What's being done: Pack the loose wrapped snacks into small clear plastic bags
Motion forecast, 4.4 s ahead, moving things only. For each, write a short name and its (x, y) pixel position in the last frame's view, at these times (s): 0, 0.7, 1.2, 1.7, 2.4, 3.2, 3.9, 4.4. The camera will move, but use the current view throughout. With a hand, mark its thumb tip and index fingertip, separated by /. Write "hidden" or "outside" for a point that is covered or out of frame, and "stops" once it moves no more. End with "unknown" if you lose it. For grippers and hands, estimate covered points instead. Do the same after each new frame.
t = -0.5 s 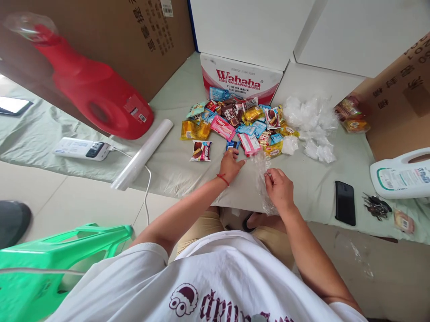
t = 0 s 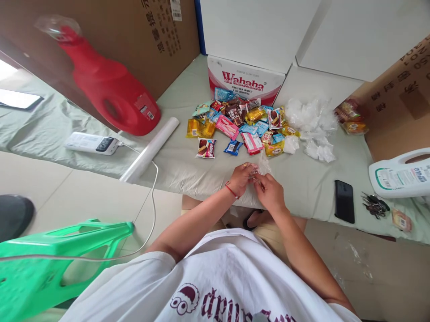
clear plastic wrap sheet: (261, 170) (255, 174) (255, 179) (257, 179) (245, 174) (259, 192) (257, 184) (254, 182)
left hand: (258, 165)/(257, 168) (241, 159)/(244, 165) (237, 155)/(240, 162) (231, 149)/(230, 156) (232, 157)/(234, 162) (231, 159)/(234, 162) (227, 157)/(227, 158) (230, 156)/(228, 159)
right hand: (256, 180)/(253, 176) (260, 170)/(264, 174) (291, 160)/(274, 167) (277, 174)/(279, 171) (253, 174)/(250, 161) (241, 235)/(235, 231) (274, 157)/(272, 157) (248, 195)/(247, 182)

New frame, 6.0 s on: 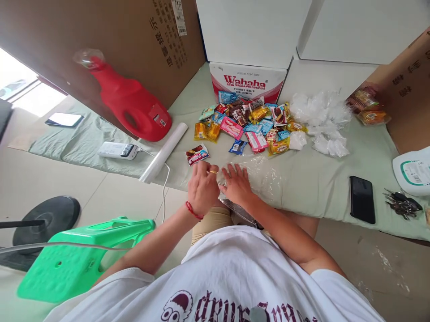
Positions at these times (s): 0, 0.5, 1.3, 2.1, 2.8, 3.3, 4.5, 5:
pink snack packet: (257, 140) (257, 140) (243, 120) (258, 124) (259, 122) hidden (239, 126) (245, 105)
pink snack packet: (232, 128) (232, 128) (232, 128) (232, 128) (232, 128) (232, 128) (227, 124) (240, 135)
yellow wrapped cake: (279, 147) (279, 147) (275, 158) (284, 158) stops
left hand: (214, 178)/(221, 174) (234, 177)/(235, 165) stops
right hand: (221, 184)/(221, 169) (256, 206)/(250, 198) (243, 130)/(248, 115) (250, 132)/(254, 125) (254, 130)/(254, 124) unknown

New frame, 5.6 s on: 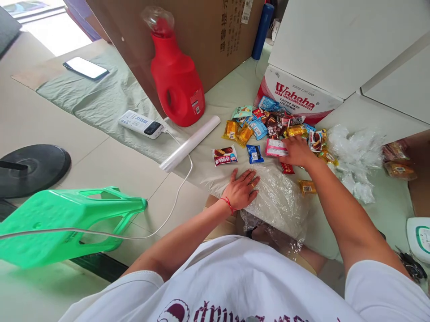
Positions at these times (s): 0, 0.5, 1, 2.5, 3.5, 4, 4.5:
clear plastic wrap sheet: (276, 205) (276, 205) (276, 205) (278, 196) (263, 196) (268, 199) (273, 206)
pink snack packet: (276, 148) (268, 194) (271, 198) (285, 203) (266, 197) (266, 198) (271, 207)
pink snack packet: (275, 150) (265, 195) (265, 196) (278, 203) (261, 196) (260, 196) (264, 203)
left hand: (258, 191)/(260, 179) (255, 190)/(259, 178) (246, 192)/(253, 178) (265, 198)/(274, 195) (247, 179)/(245, 168) (264, 177)/(258, 169) (267, 188)/(267, 191)
right hand: (279, 159)/(282, 144) (267, 204)/(273, 186) (264, 205)/(273, 184) (279, 178)/(279, 172) (270, 202)/(258, 194) stops

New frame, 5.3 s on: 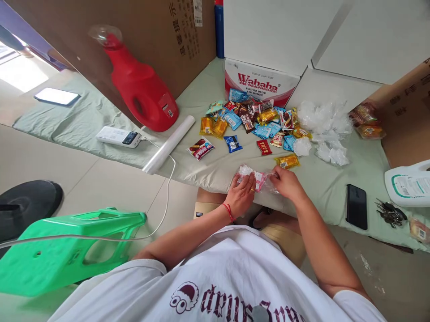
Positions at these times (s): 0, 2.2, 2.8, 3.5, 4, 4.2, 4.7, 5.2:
clear plastic wrap sheet: (257, 181) (369, 135) (373, 137) stops
pink snack packet: (257, 181) (369, 135) (373, 137) stops
clear plastic wrap sheet: (302, 147) (302, 147) (310, 140) (312, 155) (289, 168) (291, 173) (290, 181) (280, 192)
left hand: (253, 191)/(258, 180) (229, 164)/(229, 160) (256, 155)/(254, 154) (313, 152)/(304, 155) (292, 163)/(280, 169) (303, 176)/(290, 176) (283, 162)/(274, 170) (280, 174)/(271, 180)
right hand: (269, 176)/(268, 177) (367, 115)/(355, 117) (315, 141)/(314, 142) (314, 162)/(313, 162) (302, 176)/(304, 171) (299, 176)/(297, 172) (308, 178)/(305, 180) (294, 183)/(290, 182)

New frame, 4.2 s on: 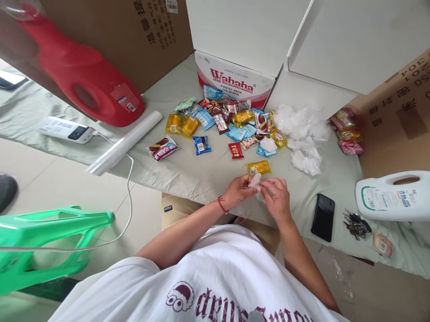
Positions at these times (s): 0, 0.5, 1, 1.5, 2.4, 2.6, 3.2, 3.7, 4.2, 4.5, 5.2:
clear plastic wrap sheet: (255, 182) (254, 191) (241, 203) (236, 203) (223, 193) (218, 195) (219, 190) (210, 190) (213, 189) (200, 191) (212, 184)
left hand: (262, 188)/(252, 187) (243, 172)/(238, 179) (239, 184)/(232, 190) (232, 211)/(230, 206) (209, 172)/(208, 181) (206, 170)/(205, 179) (198, 160)/(195, 170) (197, 158)/(196, 165) (190, 171)/(184, 175) (160, 193)/(161, 185) (201, 171)/(206, 159)
right hand: (262, 187)/(261, 182) (273, 189)/(272, 191) (254, 195)/(253, 192) (242, 189)/(242, 195) (236, 199)/(234, 182) (226, 197)/(224, 192) (240, 194)/(241, 175) (232, 169)/(239, 173) (241, 166)/(247, 170) (228, 154)/(228, 157) (233, 197)/(235, 183)

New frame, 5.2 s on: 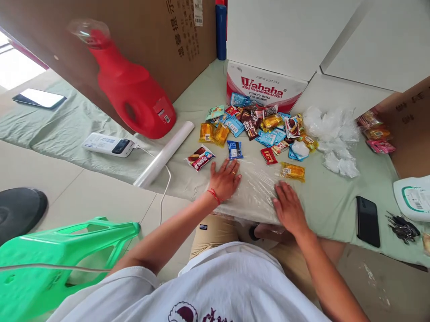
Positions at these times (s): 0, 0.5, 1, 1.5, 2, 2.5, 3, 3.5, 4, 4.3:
light blue snack packets: (267, 139) (265, 137) (264, 137) (264, 138) (290, 126) (289, 145) (271, 161) (247, 180) stops
light blue snack packet: (296, 155) (296, 155) (296, 155) (296, 155) (296, 155) (294, 153) (291, 152) (289, 151) (300, 149) (252, 177)
right hand: (274, 202)/(273, 188) (266, 143)/(270, 133) unknown

